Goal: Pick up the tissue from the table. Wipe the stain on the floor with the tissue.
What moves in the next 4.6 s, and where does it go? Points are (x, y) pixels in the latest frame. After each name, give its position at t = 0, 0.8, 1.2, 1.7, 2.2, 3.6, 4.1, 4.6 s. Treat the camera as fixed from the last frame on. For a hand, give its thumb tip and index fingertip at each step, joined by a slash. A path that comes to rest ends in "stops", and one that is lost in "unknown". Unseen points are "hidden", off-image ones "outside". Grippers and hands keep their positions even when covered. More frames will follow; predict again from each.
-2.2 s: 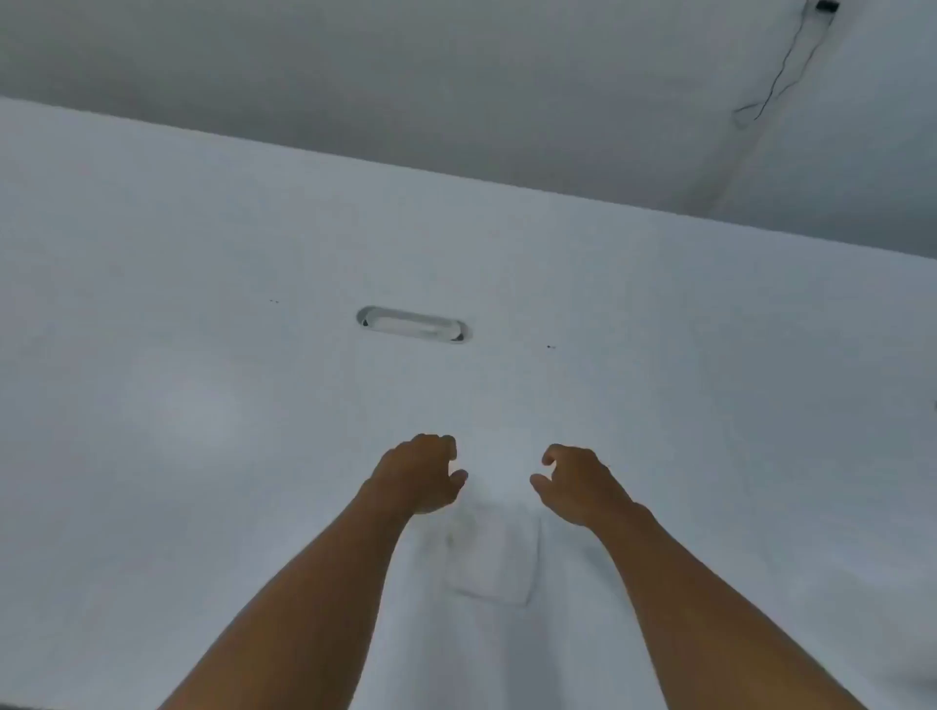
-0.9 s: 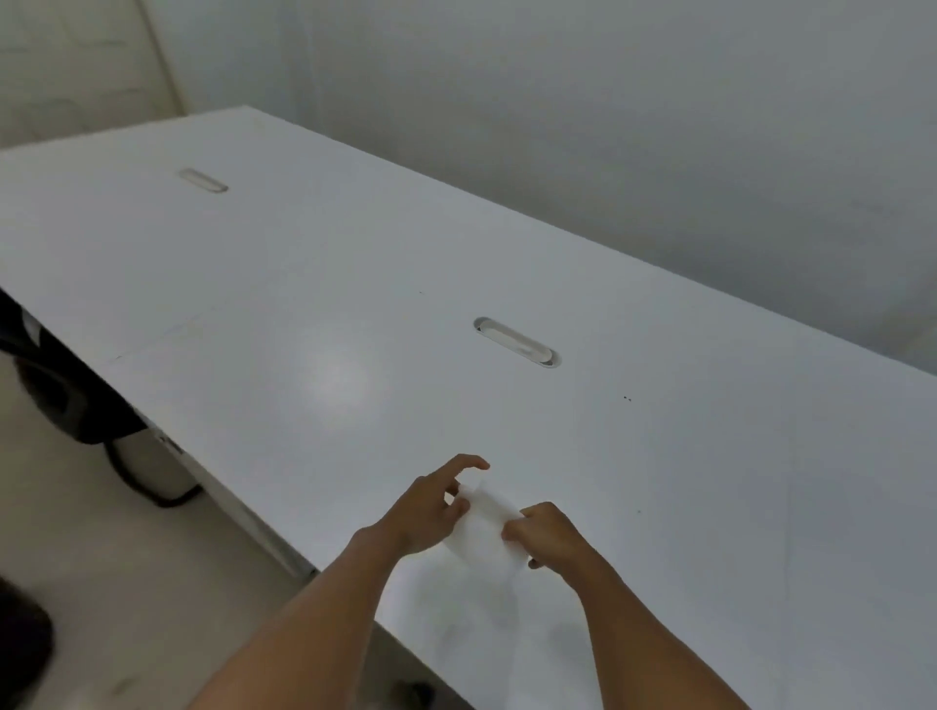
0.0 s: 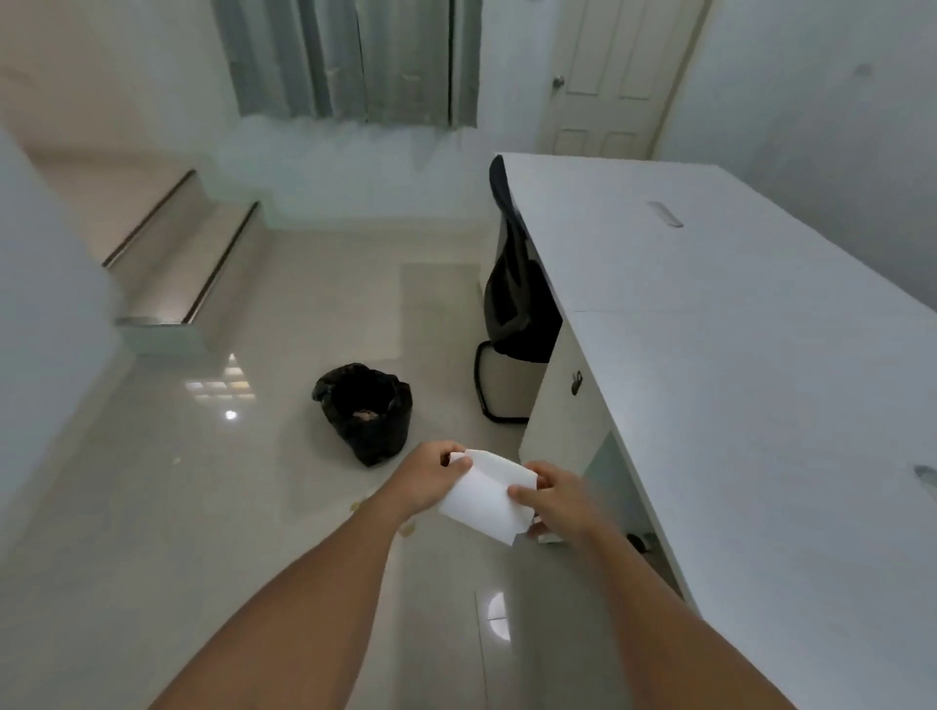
white paper tissue: (488, 495) (367, 437) (395, 461) (400, 485) (415, 491) (414, 494) stops
left hand: (468, 459)/(473, 469) (346, 429)/(345, 428) (388, 460)/(383, 453) (395, 481)/(394, 468) (410, 489)/(409, 482) (394, 498)/(391, 478) (351, 556)/(328, 520) (350, 559)/(327, 525)
right hand: (513, 491)/(514, 479) (385, 422)/(382, 425) (405, 458)/(405, 459) (406, 482)/(411, 482) (424, 487)/(428, 480) (406, 504)/(413, 485) stops

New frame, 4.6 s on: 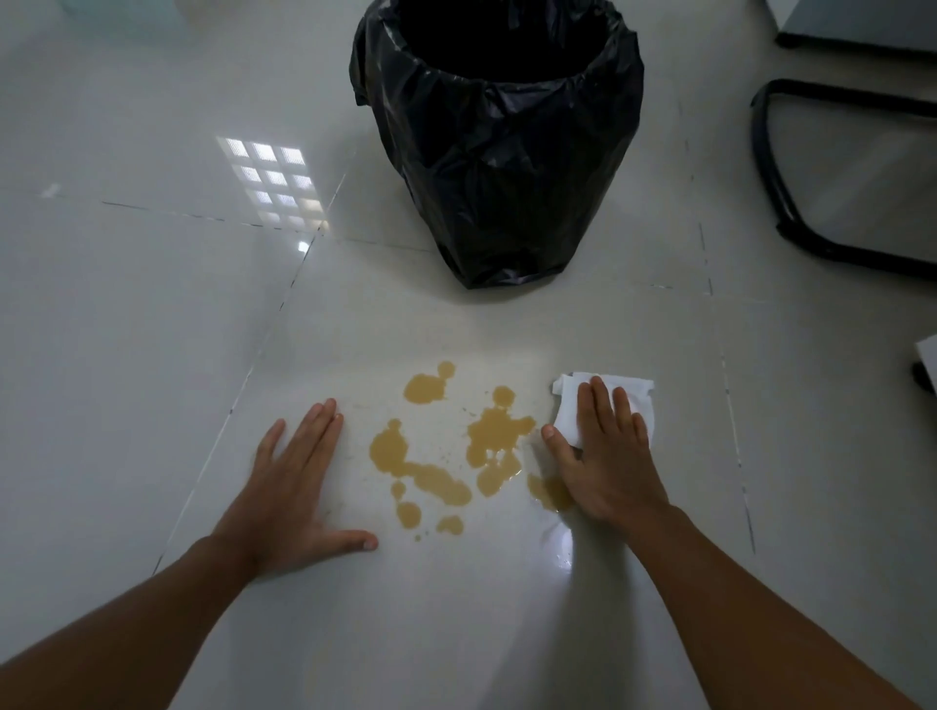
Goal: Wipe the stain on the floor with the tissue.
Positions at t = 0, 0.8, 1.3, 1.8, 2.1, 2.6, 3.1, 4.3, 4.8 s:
white paper tissue: (603, 411) (602, 461) (602, 454) (603, 460) (602, 460) (604, 488) (590, 490) (482, 507) (475, 499)
left hand: (377, 540)/(335, 420) (377, 539)/(337, 420) (376, 540)/(337, 423) (376, 538)/(337, 421) (373, 536)/(335, 417) (376, 538)/(336, 415) (378, 537)/(339, 419) (360, 569)/(326, 425) (346, 577)/(307, 439)
right hand: (550, 429)/(588, 382) (539, 495)/(588, 431) (551, 462)/(594, 407) (539, 490)/(589, 433) (544, 488)/(584, 429) (525, 494)/(597, 458) (535, 511)/(606, 467) (466, 519)/(493, 459) (457, 512)/(493, 459)

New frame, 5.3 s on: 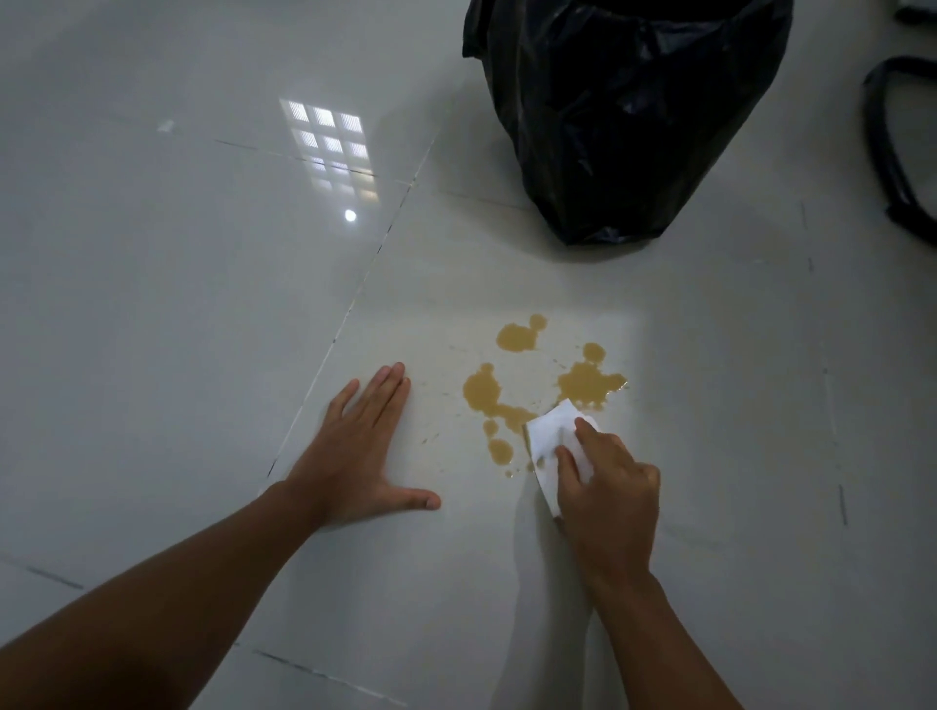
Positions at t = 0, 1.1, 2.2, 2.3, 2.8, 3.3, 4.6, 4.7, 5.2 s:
white paper tissue: (562, 448) (637, 410) (590, 348) (566, 354) (524, 402) (521, 406) (549, 369) (545, 373) (591, 318)
left hand: (442, 498)/(403, 374) (440, 495)/(402, 377) (442, 496)/(402, 379) (441, 495)/(402, 380) (441, 496)/(402, 376) (441, 496)/(401, 374) (421, 465)/(390, 374) stops
right hand: (563, 455)/(578, 426) (645, 410)/(652, 391) (599, 359)/(593, 338) (578, 369)/(569, 349) (536, 418)/(522, 395) (536, 423)/(520, 398) (556, 360)/(547, 342) (553, 363)/(543, 346) (604, 319)/(602, 303)

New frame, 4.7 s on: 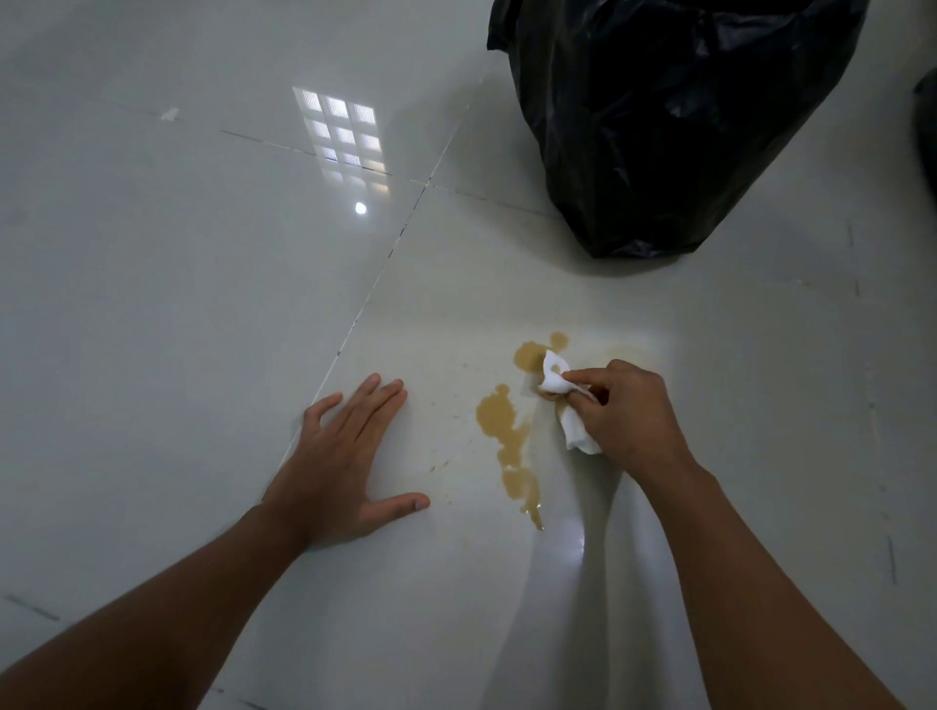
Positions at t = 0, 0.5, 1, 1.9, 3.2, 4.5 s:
white paper tissue: (567, 398) (617, 338) (508, 390) (449, 301) (370, 380) (459, 454)
left hand: (429, 496)/(399, 394) (427, 491)/(400, 393) (427, 497)/(400, 395) (427, 500)/(388, 385) (401, 489)/(346, 366) (397, 527)/(355, 382)
right hand: (575, 388)/(565, 369) (631, 341)/(630, 323) (522, 383)/(507, 368) (463, 312)/(449, 299) (401, 397)/(366, 377) (489, 469)/(457, 444)

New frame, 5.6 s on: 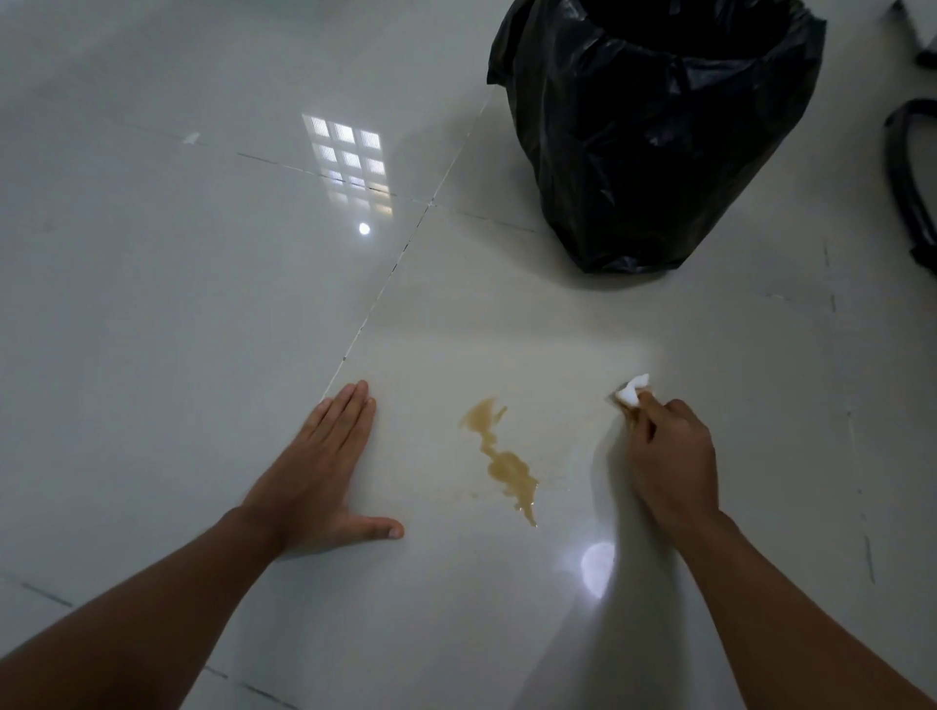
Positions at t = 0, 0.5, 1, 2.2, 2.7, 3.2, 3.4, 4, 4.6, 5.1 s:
white paper tissue: (632, 394) (560, 398) (498, 393) (378, 522) (380, 531) (449, 480) (462, 511) (523, 444) (510, 484) (546, 436)
left hand: (406, 526)/(367, 396) (404, 524)/(369, 399) (404, 506)/(374, 402) (363, 573)/(377, 403) stops
right hand: (648, 415)/(638, 389) (580, 419)/(565, 395) (518, 402)/(495, 383) (385, 513)/(393, 507) (417, 522)/(384, 514) (476, 470)/(450, 464) (477, 502)/(458, 505) (558, 452)/(526, 438) (522, 503)/(521, 486) (560, 441)/(551, 423)

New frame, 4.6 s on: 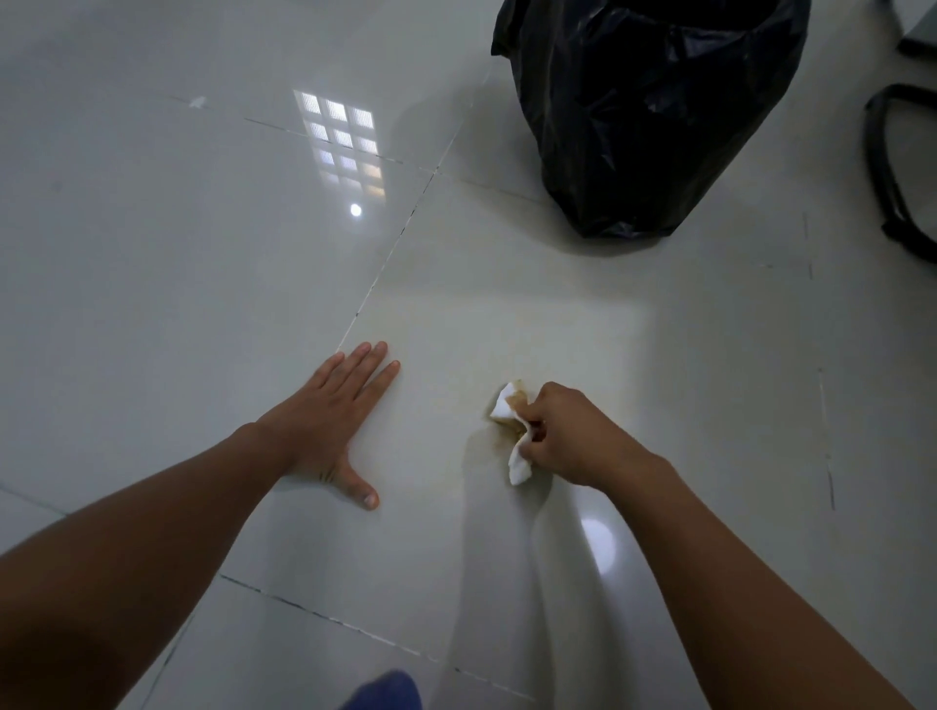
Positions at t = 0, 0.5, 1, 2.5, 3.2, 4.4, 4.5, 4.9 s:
white paper tissue: (514, 427) (548, 383) (494, 436) (407, 468) (573, 422) (542, 420) (597, 402) (444, 444)
right hand: (525, 443)/(524, 430) (561, 387)/(552, 372) (499, 451)/(510, 447) (417, 489)/(417, 490) (584, 422)/(574, 417) (542, 439)/(537, 425) (593, 423)/(590, 413) (442, 463)/(438, 463)

